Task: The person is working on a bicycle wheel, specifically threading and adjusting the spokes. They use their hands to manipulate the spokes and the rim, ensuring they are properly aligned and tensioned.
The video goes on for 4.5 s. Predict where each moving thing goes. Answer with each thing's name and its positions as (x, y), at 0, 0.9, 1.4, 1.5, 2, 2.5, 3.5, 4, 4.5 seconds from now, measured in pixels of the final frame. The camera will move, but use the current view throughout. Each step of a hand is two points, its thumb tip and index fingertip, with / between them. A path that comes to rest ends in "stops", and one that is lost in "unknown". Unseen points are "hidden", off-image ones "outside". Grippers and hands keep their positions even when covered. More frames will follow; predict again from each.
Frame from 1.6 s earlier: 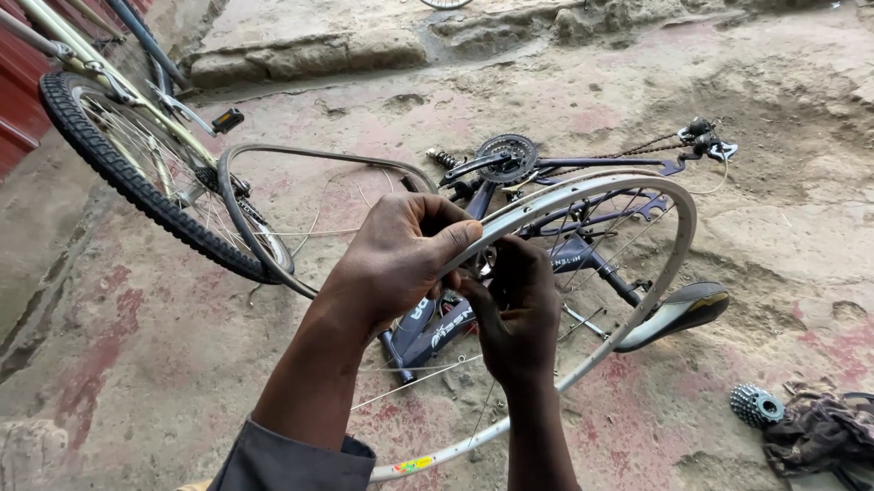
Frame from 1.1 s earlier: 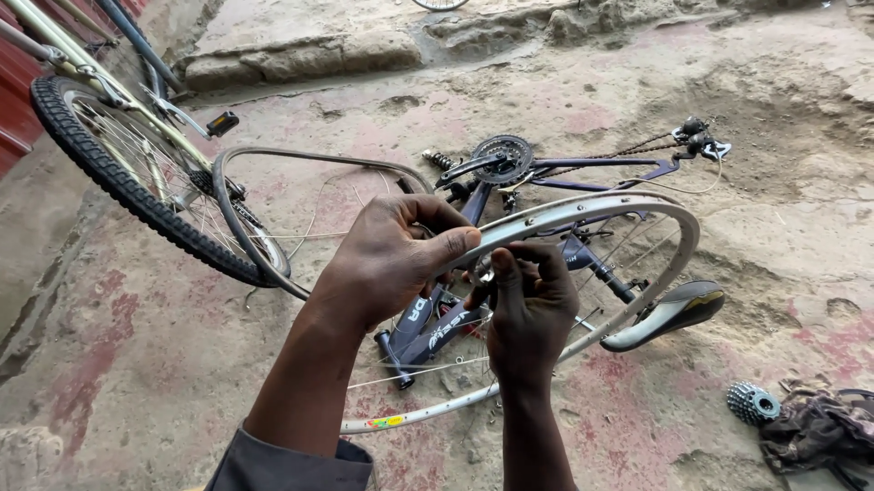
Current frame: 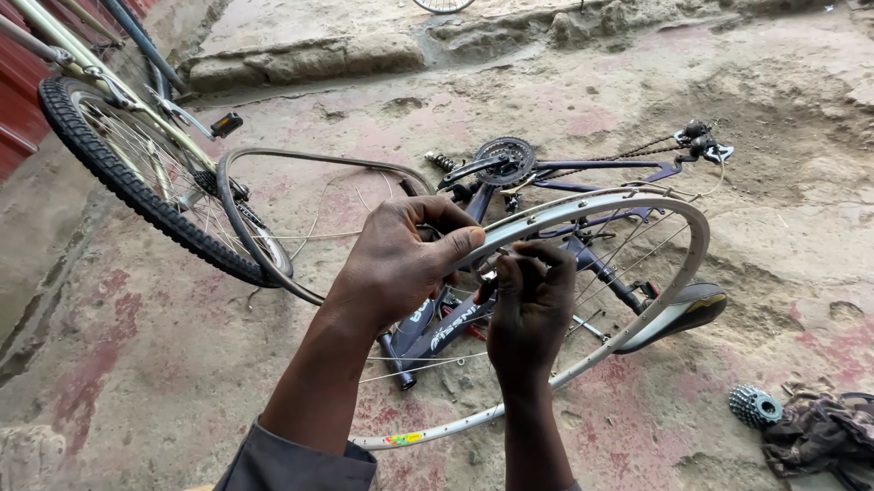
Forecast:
left hand: (479, 237)/(481, 240) (472, 236)/(479, 238) (467, 234)/(474, 238) (468, 234)/(473, 232) (465, 231)/(477, 236) (469, 231)/(477, 226) (493, 234)/(496, 236) (483, 202)/(468, 227) (504, 220)/(486, 222)
right hand: (505, 258)/(515, 245) (502, 250)/(491, 254) (484, 267)/(502, 241) (503, 257)/(514, 240) (471, 267)/(487, 247) (510, 266)/(489, 263) (504, 265)/(494, 257) (509, 260)/(497, 251) (501, 275)/(497, 261)

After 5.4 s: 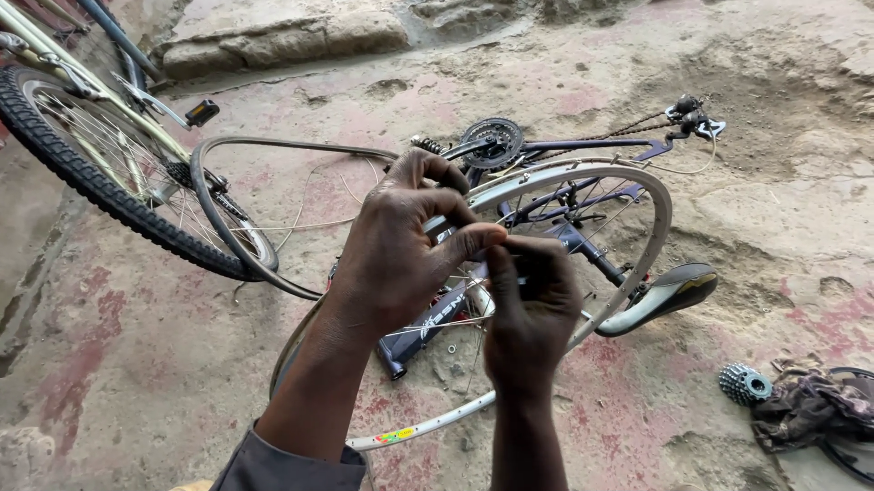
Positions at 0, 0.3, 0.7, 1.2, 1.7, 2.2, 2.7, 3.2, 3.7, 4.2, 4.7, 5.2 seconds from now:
silver bicycle wheel rim with loose spokes: (478, 303) (472, 305) (478, 311) (516, 289) (517, 296) (496, 304) (497, 296) (500, 296) (498, 301) (507, 309) (494, 305) (497, 301)
small round metal spoke wrench: hidden hidden (595, 375) (647, 281) (489, 257) (478, 248) (468, 248) (474, 252) (467, 257) (461, 245) (463, 246) (479, 253)
left hand: (504, 239)/(477, 244) (464, 215)/(447, 218) (446, 223)/(453, 239) (470, 228)/(479, 247) (474, 244)/(493, 242) (456, 225)/(464, 192) (464, 229)/(461, 191) (465, 230)/(463, 197) (465, 231)/(465, 230) (456, 219)/(455, 219) (455, 220)/(456, 218) (464, 226)/(476, 218)
right hand: (489, 255)/(499, 248) (596, 303)/(606, 307) (583, 373)/(591, 370) (638, 278)/(639, 270) (469, 283)/(501, 240) (455, 270)/(492, 230) (458, 261)/(473, 230) (469, 262)/(473, 227) (477, 256)/(482, 236) (444, 269)/(476, 223) (474, 249)/(473, 223) (457, 275)/(497, 220)

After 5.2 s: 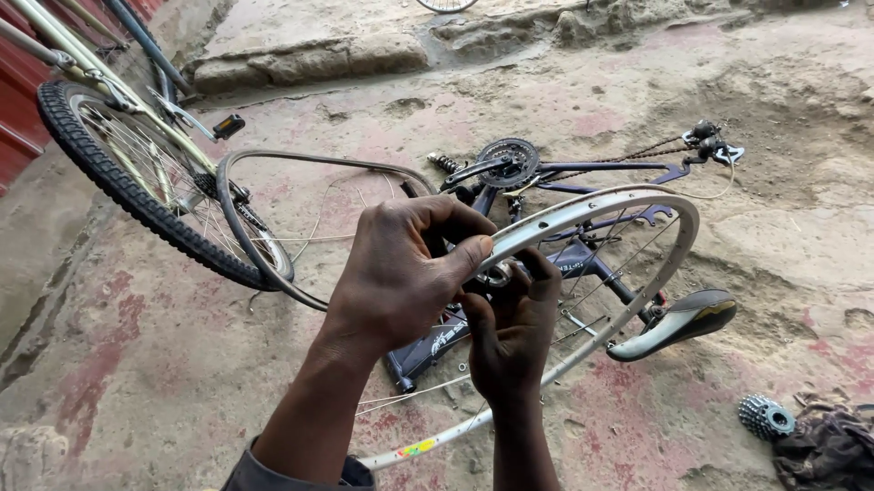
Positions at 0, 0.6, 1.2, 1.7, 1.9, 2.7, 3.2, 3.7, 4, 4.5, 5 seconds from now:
left hand: (482, 250)/(494, 242) (483, 255)/(485, 268) (499, 261)/(496, 252) (499, 248)/(493, 257) (501, 257)/(494, 264) (495, 249)/(485, 260) (495, 248)/(500, 250) (504, 252)/(491, 257) (499, 251)/(493, 257) (503, 253)/(490, 245) (499, 257)/(501, 234)
right hand: (472, 296)/(514, 242) (476, 293)/(504, 251) (515, 271)/(510, 272) (471, 284)/(529, 257) (504, 289)/(526, 270) (481, 290)/(516, 265) (512, 284)/(476, 276) (507, 280)/(528, 275) (529, 283)/(499, 259) (517, 272)/(511, 275) (502, 291)/(499, 280)

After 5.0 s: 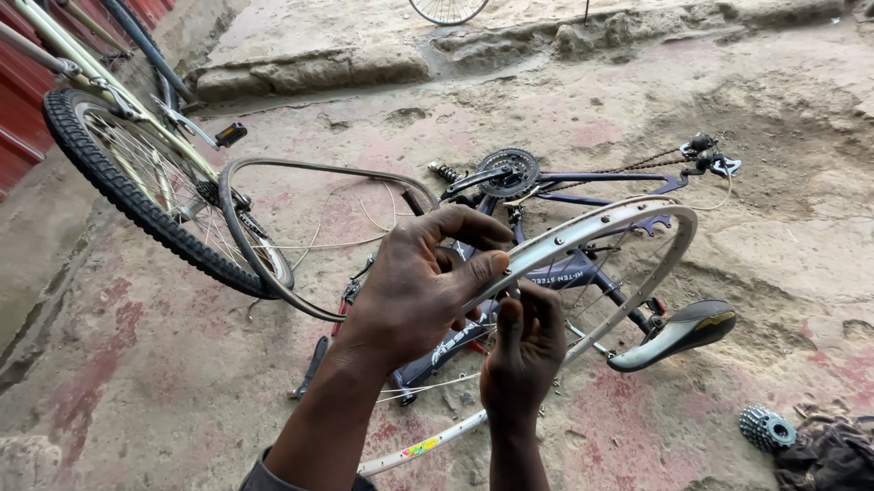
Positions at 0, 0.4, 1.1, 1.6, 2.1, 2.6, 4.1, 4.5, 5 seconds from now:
silver bicycle wheel rim with loose spokes: (512, 334) (514, 334) (503, 332) (510, 324) (502, 327) (493, 330) (505, 318) (510, 318) (501, 317)
small round metal spoke wrench: (512, 291) (542, 314) hidden hidden hidden hidden hidden hidden hidden
left hand: (505, 271)/(507, 247) (505, 264)/(519, 255) (489, 251)/(504, 249) (491, 250)/(479, 248) (507, 242)/(441, 265) (508, 242)/(439, 275) (535, 230)/(488, 248) (524, 239)/(504, 241) (494, 231)/(489, 236)
right hand: (506, 303)/(503, 291) (523, 331)/(564, 318) (487, 292)/(483, 281) (477, 292)/(471, 277) (461, 294)/(452, 281) (455, 299)/(442, 288) (467, 268)/(459, 277) (465, 272)/(461, 284) (461, 283)/(463, 297)

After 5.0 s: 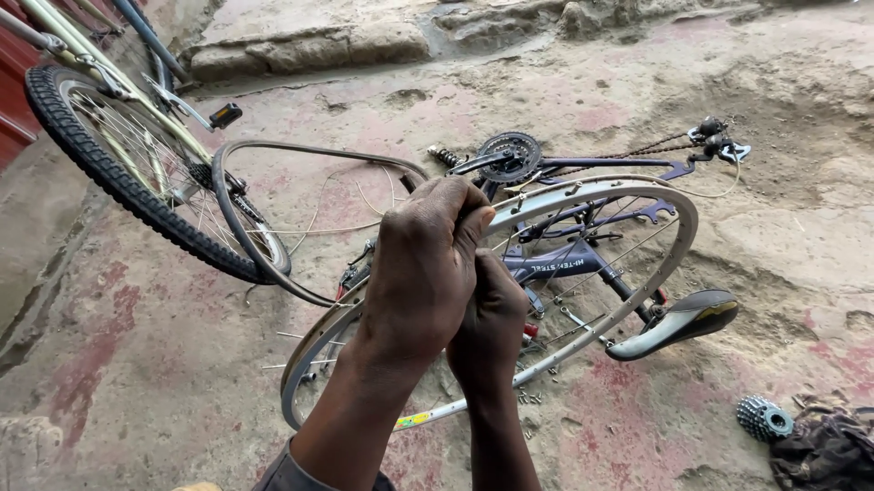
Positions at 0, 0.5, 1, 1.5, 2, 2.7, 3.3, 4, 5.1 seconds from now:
silver bicycle wheel rim with loose spokes: (492, 307) (498, 298) (471, 315) (478, 319) (468, 318) (418, 350) (427, 327) stops
left hand: (484, 215)/(478, 221) (485, 212)/(482, 219) (483, 206)/(496, 188) (509, 210)/(459, 221) (477, 218)/(489, 218) (494, 239)/(487, 255) (515, 243)/(525, 234) (512, 242)/(521, 241) (513, 243)/(523, 242)
right hand: (452, 270)/(453, 285) (504, 280)/(492, 265) (488, 264)/(473, 261) (481, 273)/(470, 268) (479, 267)/(463, 260) (507, 175)/(564, 229) (519, 220)/(538, 230) (514, 221)/(521, 228) (524, 230)/(541, 207)

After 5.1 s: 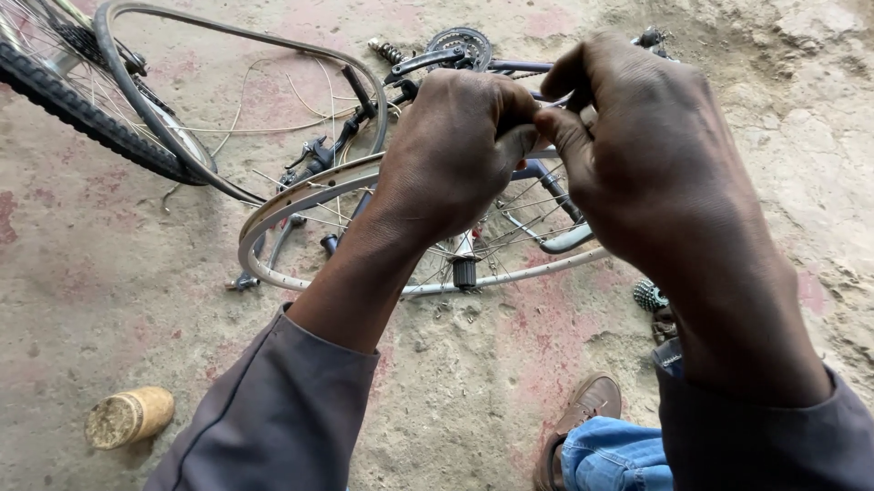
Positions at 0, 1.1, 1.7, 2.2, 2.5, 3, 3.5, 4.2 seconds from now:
left hand: (537, 131)/(547, 130) (554, 133)/(568, 117) (554, 137)/(561, 133) (524, 111)/(529, 111) (524, 117)/(531, 113) (512, 127)/(518, 127) (537, 134)/(525, 99) (544, 97)/(540, 96)
right hand: (549, 119)/(567, 97) (567, 109)/(606, 114) (578, 112)/(568, 104) (627, 81)/(669, 55) (580, 100)/(608, 119) (578, 105)/(590, 125) (579, 79)/(595, 115) (570, 82)/(592, 133)

